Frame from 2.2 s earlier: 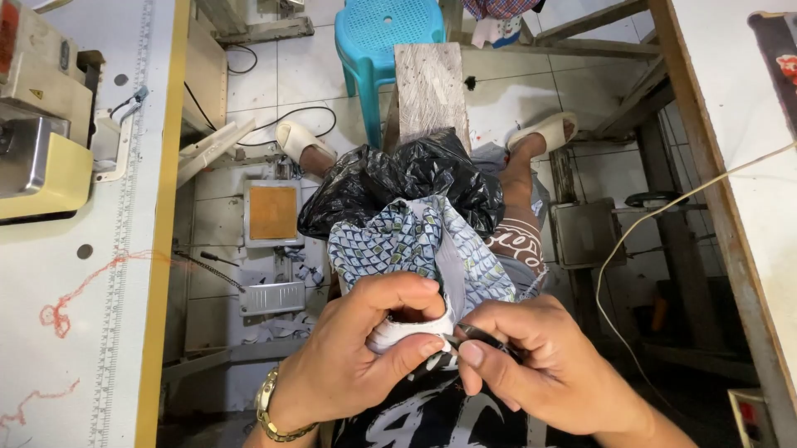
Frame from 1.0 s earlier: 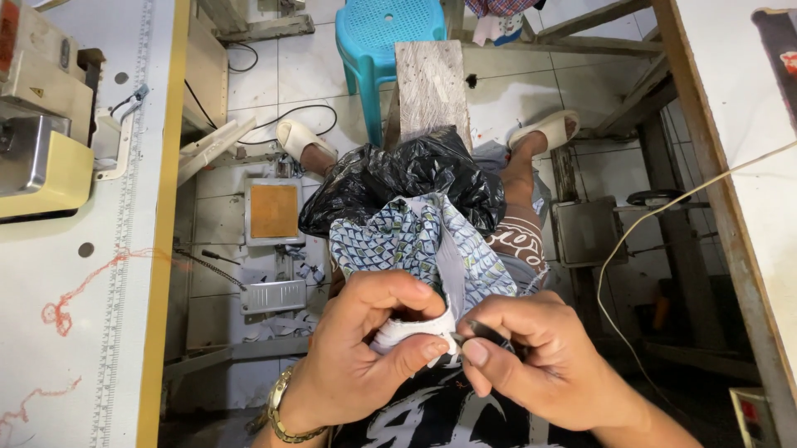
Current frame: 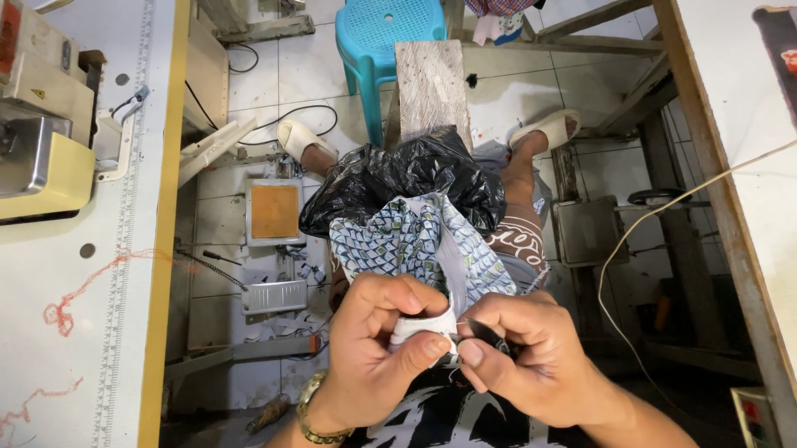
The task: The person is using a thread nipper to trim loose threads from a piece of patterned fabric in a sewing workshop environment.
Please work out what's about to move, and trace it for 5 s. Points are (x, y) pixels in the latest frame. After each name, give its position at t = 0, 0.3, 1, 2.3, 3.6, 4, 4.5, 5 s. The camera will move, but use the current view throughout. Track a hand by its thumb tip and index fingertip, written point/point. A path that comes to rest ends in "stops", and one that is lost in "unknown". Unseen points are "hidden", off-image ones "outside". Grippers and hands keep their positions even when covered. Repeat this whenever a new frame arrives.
blue patterned fabric garment: (413, 253) (413, 251) (410, 254) (426, 270) (283, 320) (384, 278) (418, 257) (417, 257)
black thread nipper: (483, 336) (488, 337) (480, 337) (521, 328) hidden (529, 303) (497, 327) (522, 332)
left hand: (439, 340)/(413, 311) (449, 336)/(442, 303) (448, 335)/(430, 311) (403, 271)/(410, 259) (391, 267)/(388, 253) (381, 286)/(391, 315) (433, 304)/(432, 340) (429, 302)/(436, 340)
right hand: (459, 345)/(466, 351) (460, 343)/(469, 345) (459, 349)/(472, 353) (473, 344)/(492, 337) (389, 214)/(391, 189) (523, 261)/(514, 255) (467, 329)/(482, 368) (479, 334)/(486, 352)

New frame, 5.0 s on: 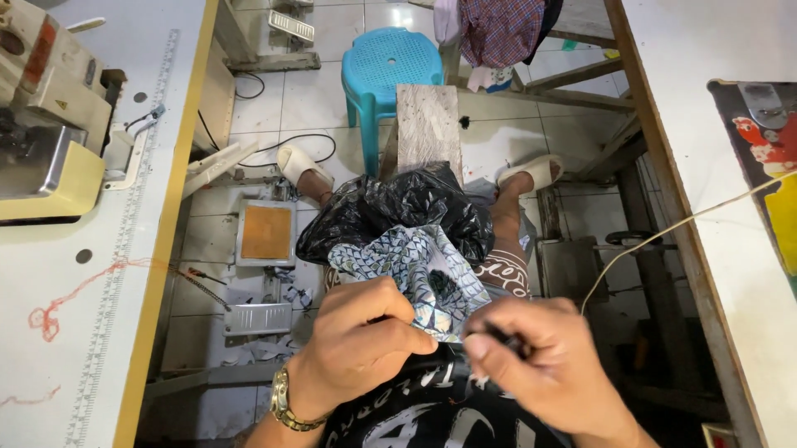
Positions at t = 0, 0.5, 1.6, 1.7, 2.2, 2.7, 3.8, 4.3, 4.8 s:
blue patterned fabric garment: (413, 268) (413, 269) (415, 267) (419, 269) (412, 267) (441, 276) (410, 274) (411, 271) (417, 252)
black thread nipper: (504, 339) (498, 332) (486, 316) (489, 320) (508, 339) (511, 315) (474, 356) (476, 352) (486, 322)
left hand: (422, 308)/(427, 343) (422, 308)/(428, 345) (450, 317)/(432, 341) (451, 329)/(426, 351) (453, 327)/(448, 351) (442, 300)/(437, 300) (434, 353)/(431, 312) (438, 350)/(438, 305) (440, 319)/(447, 277)
right hand: (466, 339)/(472, 358) (463, 326)/(470, 358) (469, 318)/(478, 350) (523, 283)/(517, 313) (459, 336)/(456, 325) (469, 320)/(472, 310) (462, 361)/(457, 366) (461, 358)/(458, 376) (466, 325)/(468, 353)

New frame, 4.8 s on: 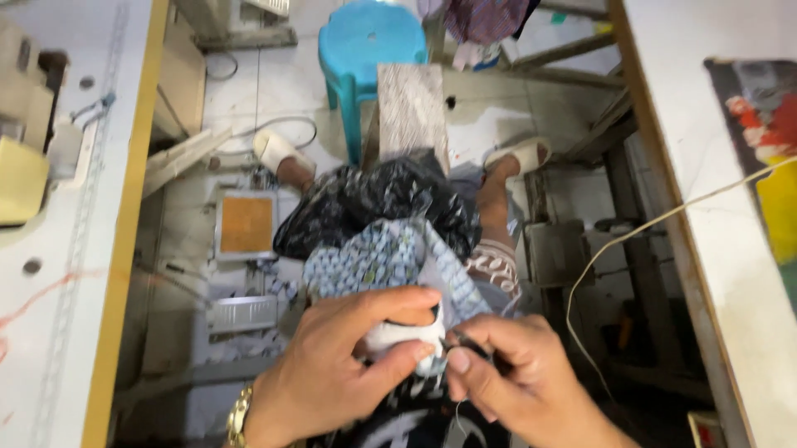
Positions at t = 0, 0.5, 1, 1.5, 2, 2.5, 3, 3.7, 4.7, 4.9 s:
blue patterned fabric garment: (396, 268) (379, 225) (359, 242) (407, 287) (387, 256) (397, 277) (372, 269) (387, 268) (375, 265) (375, 263)
black thread nipper: (473, 348) (497, 272) (472, 301) (475, 267) (511, 320) (515, 376) (453, 345) (461, 341) stops
left hand: (423, 342)/(429, 297) (426, 280)/(429, 233) (408, 294)/(406, 249) (367, 263)/(381, 240) (431, 357)/(438, 293) (442, 354)/(428, 327) (419, 339)/(402, 304) (420, 335)/(407, 296) (427, 338)/(419, 287) (429, 338)/(418, 285)
right hand: (451, 355)/(454, 382) (456, 283)/(464, 268) (434, 304)/(443, 309) (444, 260)/(447, 266) (461, 340)/(471, 326) (493, 383)/(473, 369) (440, 361)/(426, 372) (445, 355)/(436, 361) (444, 353)/(453, 374) (443, 351)/(455, 375)

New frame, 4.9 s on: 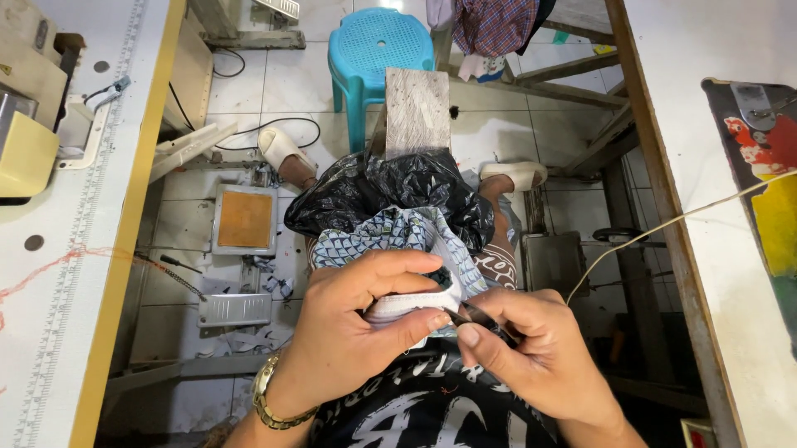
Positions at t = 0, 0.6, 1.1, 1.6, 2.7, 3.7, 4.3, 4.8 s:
blue patterned fabric garment: (396, 241) (400, 245) (404, 247) (403, 247) (408, 252) (409, 257) (401, 255) (395, 244)
black thread nipper: (483, 324) (486, 325) (486, 325) (490, 333) (582, 341) (559, 282) hidden hidden
left hand: (446, 317)/(438, 264) (443, 320)/(439, 267) (449, 323)/(445, 271) (450, 321)/(446, 271) (454, 326)/(448, 281) (441, 316)/(462, 263) (458, 323)/(446, 311) (442, 299)/(449, 286)
right hand: (460, 329)/(469, 355) (473, 336)/(467, 337) (473, 336)/(473, 348) (475, 340)/(469, 347) (578, 307)/(567, 312) (519, 262)/(524, 281) (517, 290)/(494, 294) (480, 316)/(458, 333)

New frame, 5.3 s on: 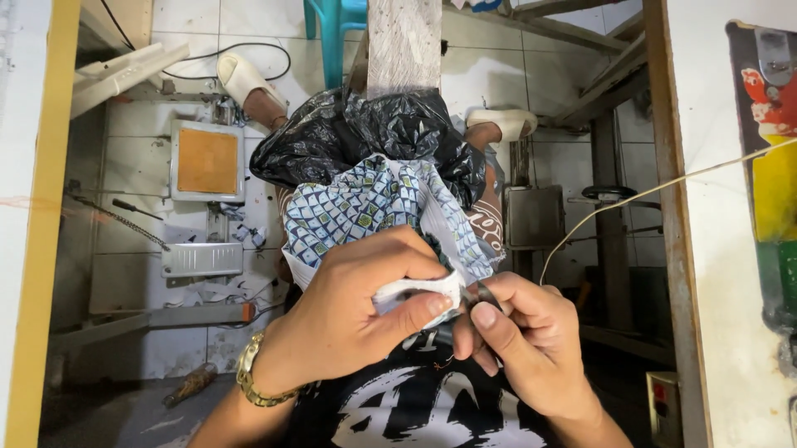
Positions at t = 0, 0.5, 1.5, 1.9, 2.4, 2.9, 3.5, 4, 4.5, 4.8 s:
blue patterned fabric garment: (384, 214) (386, 215) (420, 218) (478, 227) (483, 274) (489, 266) (517, 274) (501, 256) stops
black thread nipper: (483, 299) (521, 330) (527, 319) (581, 316) outside (611, 359) (620, 370) (612, 358) (615, 355) (621, 370)
left hand: (445, 298)/(442, 285) (449, 304)/(448, 288) (488, 314)/(478, 301) (569, 338)/(524, 325) (555, 381)/(521, 380) (560, 374)/(528, 321) (567, 369)/(534, 321) (559, 363)/(542, 318) (561, 354)/(541, 319) (569, 371)/(526, 341)
right hand: (478, 309)/(464, 317) (548, 323)/(467, 320) (507, 325)/(496, 368) (563, 328)/(536, 357) outside (595, 382)/(562, 373) (608, 390)/(561, 402) (601, 379)/(558, 398) (601, 371)/(565, 366) (592, 378)/(584, 389)

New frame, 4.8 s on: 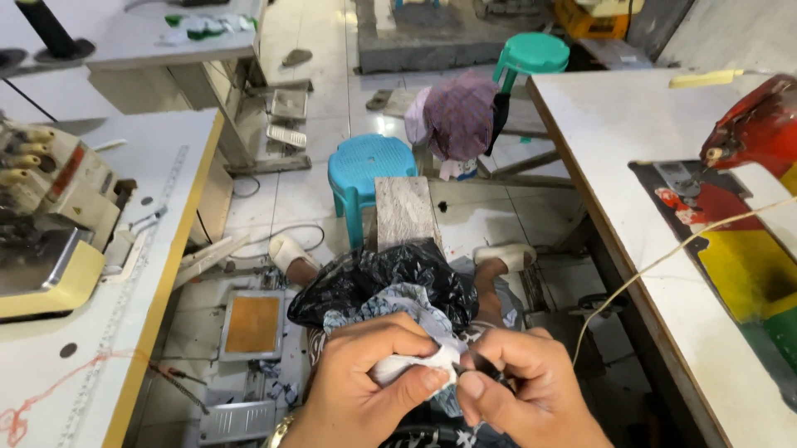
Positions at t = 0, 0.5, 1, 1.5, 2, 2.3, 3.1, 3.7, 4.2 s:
blue patterned fabric garment: (401, 309) (380, 309) (358, 324) (352, 313) (354, 313) (356, 312) (352, 317) (341, 324) (359, 311)
black thread nipper: (483, 368) (477, 358) (478, 374) (468, 360) (466, 370) (467, 368) (470, 366) (495, 365) (518, 364)
left hand: (443, 364)/(431, 360) (453, 359)/(452, 356) (446, 359)/(434, 362) (430, 361)/(429, 364) (429, 365)/(432, 363) (427, 368)/(430, 359) (432, 371)/(434, 361) (415, 385)/(426, 369) (398, 344)/(401, 369)
right hand: (459, 369)/(474, 391) (473, 368)/(466, 387) (478, 358)/(451, 370) (450, 363)/(465, 385) (446, 375)/(459, 398) (454, 374)/(458, 395) (454, 369)/(464, 393) (623, 384)/(618, 341) (484, 368)/(486, 362)

